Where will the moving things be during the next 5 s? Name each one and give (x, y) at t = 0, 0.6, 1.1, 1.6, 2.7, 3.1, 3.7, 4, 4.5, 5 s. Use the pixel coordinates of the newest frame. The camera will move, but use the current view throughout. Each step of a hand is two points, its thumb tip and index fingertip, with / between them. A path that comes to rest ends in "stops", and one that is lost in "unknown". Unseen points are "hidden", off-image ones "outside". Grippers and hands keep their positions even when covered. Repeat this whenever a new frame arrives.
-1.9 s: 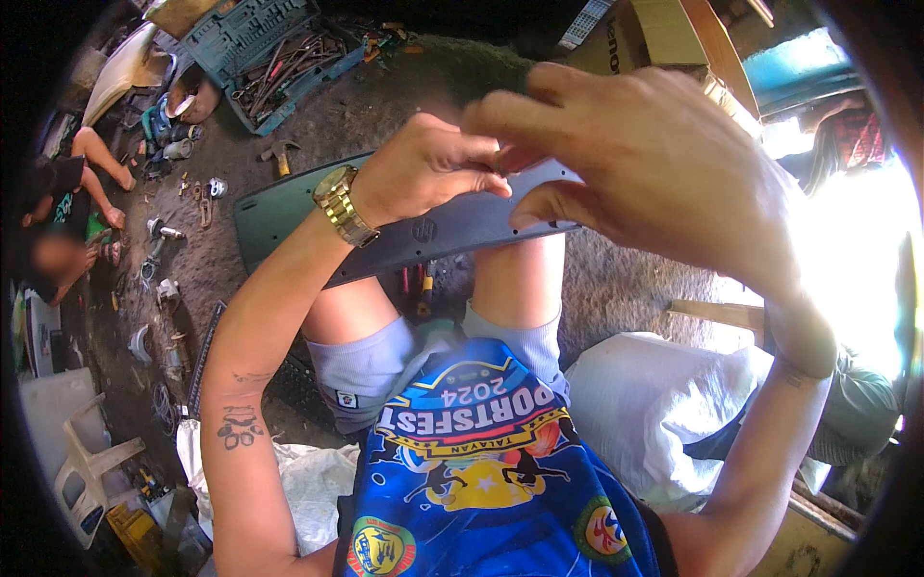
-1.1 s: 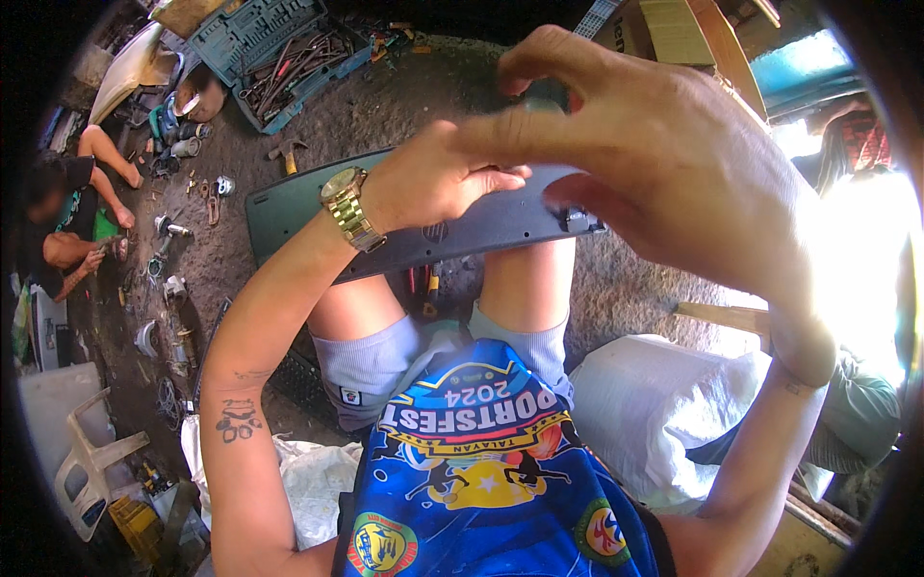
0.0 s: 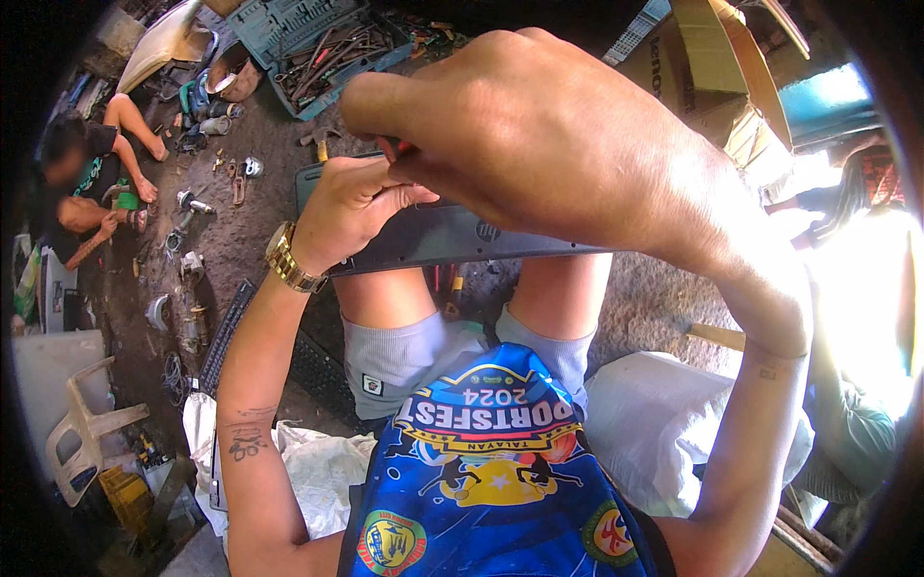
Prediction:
black HP keyboard: (465, 221) (465, 221) (465, 221) (465, 221) (501, 199) (498, 202) (477, 217) stops
red-handled screwdriver: (396, 150) hidden hidden hidden (737, 139) (740, 143) (645, 165) (616, 161) (598, 158) (595, 159)
left hand: (429, 195)/(432, 178) (390, 230)/(398, 205) (377, 226)/(379, 194) (404, 208)/(402, 177) (531, 210)/(534, 200) (525, 199)/(528, 193) (575, 181)/(603, 169) (555, 179)/(575, 170) (547, 180)/(565, 168) (546, 178)/(563, 169)
right hand: (403, 181)/(402, 137) (423, 218)/(411, 166) (406, 187)/(386, 133) (484, 158)/(461, 95) (790, 159)/(789, 135) (782, 172)/(781, 147) (674, 163)/(680, 103) (637, 164)/(638, 98) (621, 159)/(614, 91) (627, 157)/(617, 89)

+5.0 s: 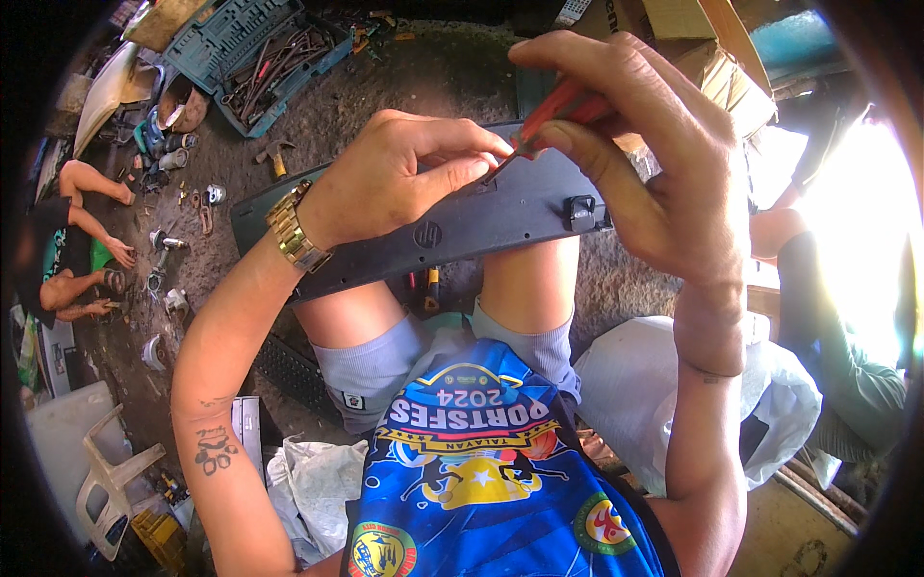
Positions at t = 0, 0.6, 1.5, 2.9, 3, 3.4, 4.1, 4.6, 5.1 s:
black HP keyboard: (422, 219) (422, 219) (422, 219) (412, 204) (407, 203) (400, 208) (406, 248) (401, 212) (394, 207)
left hand: (482, 167)/(502, 152) (522, 176)/(512, 154) (238, 163)/(239, 147) (306, 303)/(286, 296) (320, 309)/(271, 275) (326, 314)/(244, 209) (291, 250)/(269, 223) (294, 245)/(289, 221) (282, 240)/(271, 212)
right hand: (561, 132)/(529, 50) (561, 157)/(537, 74) (670, 178)/(648, 137) (318, 292)/(301, 264) (318, 295)/(308, 266) (305, 305)/(294, 270) (258, 230)/(252, 217) (278, 203)/(281, 181) (197, 191)/(199, 179)

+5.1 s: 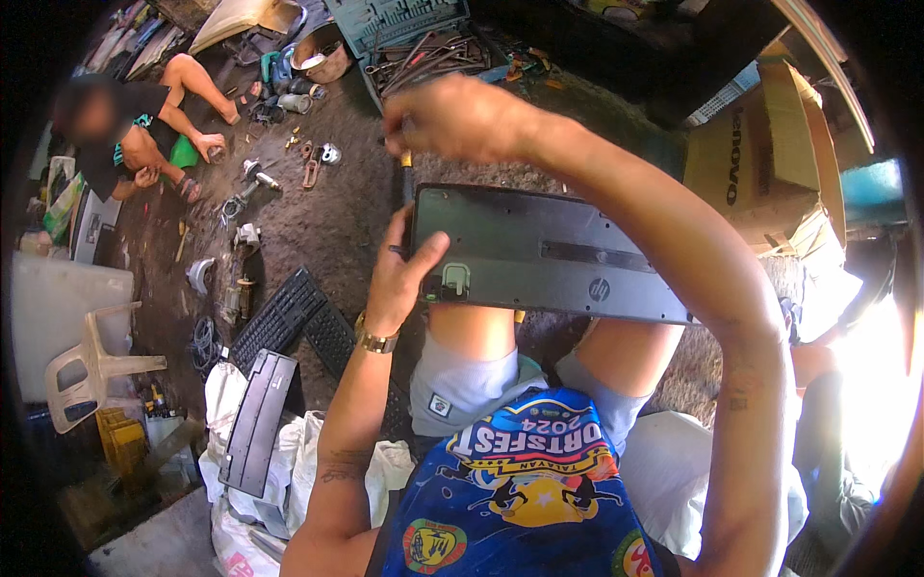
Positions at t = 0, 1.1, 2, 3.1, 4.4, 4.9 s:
black HP keyboard: (570, 254) (576, 260) (576, 260) (576, 260) (539, 267) (632, 264)
red-handled screwdriver: hidden (431, 169) hidden (448, 187) hidden hidden
left hand: (439, 234)/(424, 201) (389, 235)/(383, 216) (438, 177)/(435, 175) (448, 179)/(450, 175) (408, 192)/(408, 155) (433, 189)/(429, 174)
right hand: (386, 147)/(384, 136) (301, 69)/(355, 133) (391, 122)/(422, 105) (391, 138)/(403, 124) (416, 147)/(417, 130) (520, 154)/(530, 119)

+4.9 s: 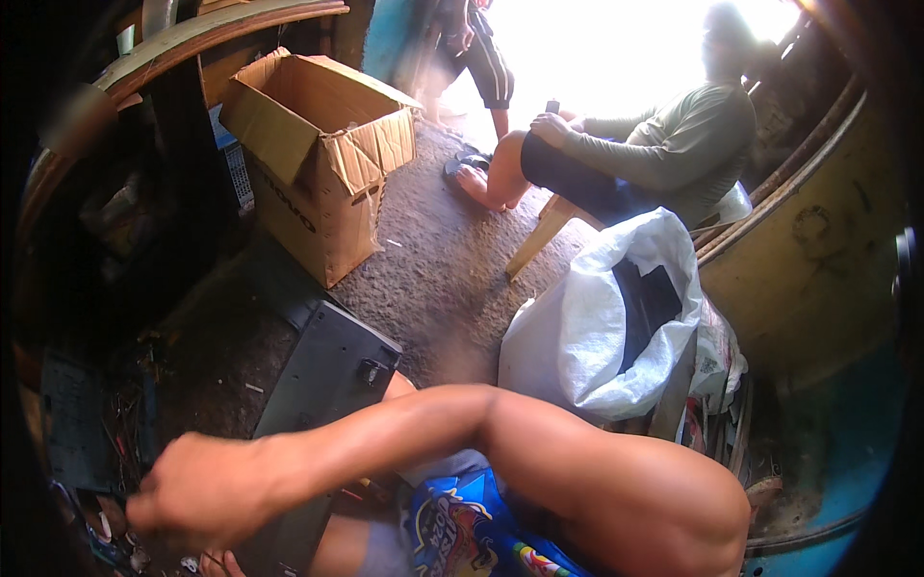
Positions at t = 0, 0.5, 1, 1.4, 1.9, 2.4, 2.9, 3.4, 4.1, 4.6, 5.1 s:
black HP keyboard: (310, 426) (317, 423) (339, 401) (258, 362) (304, 444) (288, 459) (221, 414) (275, 453) (279, 432) (253, 415) (254, 431)
red-handled screwdriver: hidden (377, 344) (459, 402) (423, 391) (410, 439) (386, 414) (361, 435) stops
claw hammer with yellow and black handle: (347, 466) (347, 466) (347, 466) (347, 466) (347, 466) (347, 466) (335, 453) (299, 391) (345, 444) (360, 454) (360, 454)
left hand: (226, 552)/(214, 546) (186, 520)/(147, 504) (352, 490)/(281, 400) (256, 473)/(237, 413) (264, 429)/(295, 416) (238, 431)/(259, 424) (231, 428)/(218, 423) (285, 442)/(269, 430) (283, 450)/(264, 439) (267, 413)/(250, 415) (188, 397)/(204, 374)
right hand: (196, 542)/(171, 519) (415, 298)/(395, 284) (469, 344)/(446, 328) (408, 346)/(389, 331) (372, 403)/(369, 403) (359, 395)/(354, 386) (356, 478)/(365, 460) (335, 416)/(345, 418) (351, 447)/(352, 422) (234, 404)/(218, 372) (233, 430)/(201, 407)

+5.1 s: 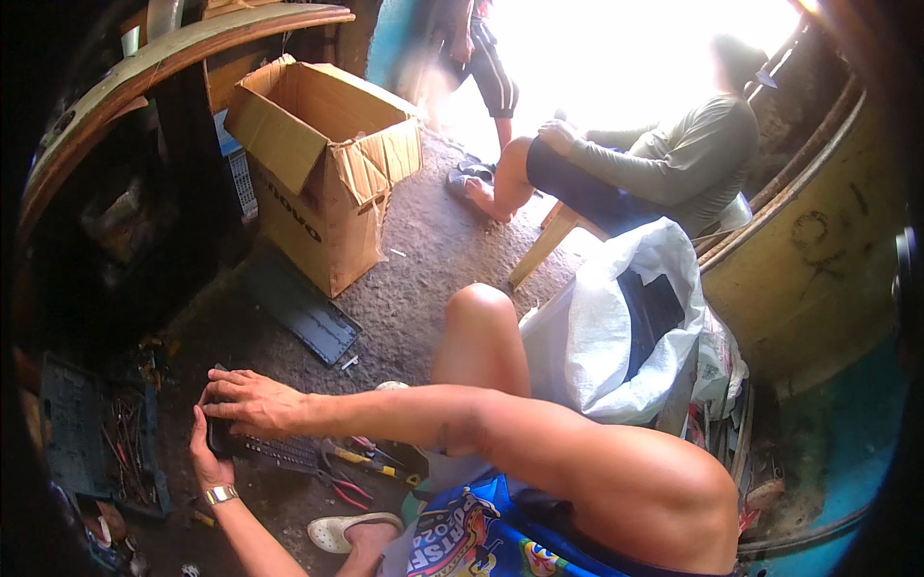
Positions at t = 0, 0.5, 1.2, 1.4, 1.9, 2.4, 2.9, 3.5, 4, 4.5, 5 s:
black HP keyboard: (260, 440) (263, 442) (259, 454) (262, 458) (288, 407) (232, 393) (190, 469) (211, 530) (214, 549) (258, 533) (280, 536)
left hand: (192, 405)/(208, 382) (196, 384)/(211, 376) (203, 424)/(201, 419) (198, 407)/(202, 423) (246, 343)/(256, 346) (144, 340)/(151, 361) (56, 430)/(86, 456) unknown
right hand: (238, 439)/(205, 415) (247, 454)/(218, 423) (241, 468)/(225, 460) (249, 460)/(231, 453) (290, 374)/(264, 361) (301, 432)/(295, 404) (262, 455)/(257, 443) (294, 466)/(279, 449) (230, 536)/(223, 531) (221, 544)/(217, 531) (226, 550)/(216, 541)

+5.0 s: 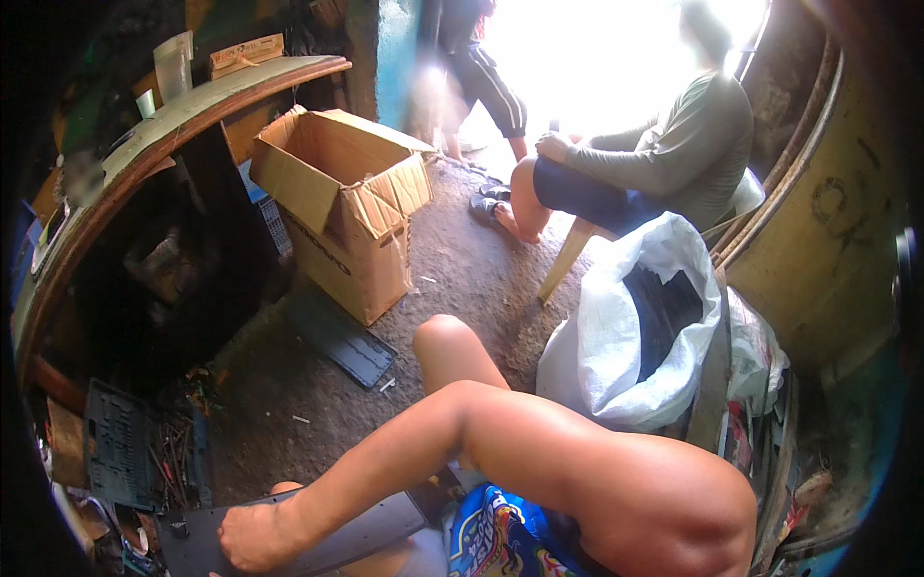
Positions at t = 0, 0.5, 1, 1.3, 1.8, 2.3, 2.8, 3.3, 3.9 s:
black HP keyboard: (310, 537) (299, 543) (264, 556) (262, 549) (301, 562) (289, 558) (293, 561) (291, 569) (289, 573)
left hand: (208, 572)/outside outside outside outside outside outside outside outside outside
right hand: (258, 549)/(251, 540) (272, 484)/(253, 465) (366, 560)/(291, 526) (363, 563)/(295, 518) (425, 484)/(393, 429) (378, 500)/(345, 472) (394, 500)/(344, 444) (414, 518)/(374, 466) (380, 486)/(363, 473)

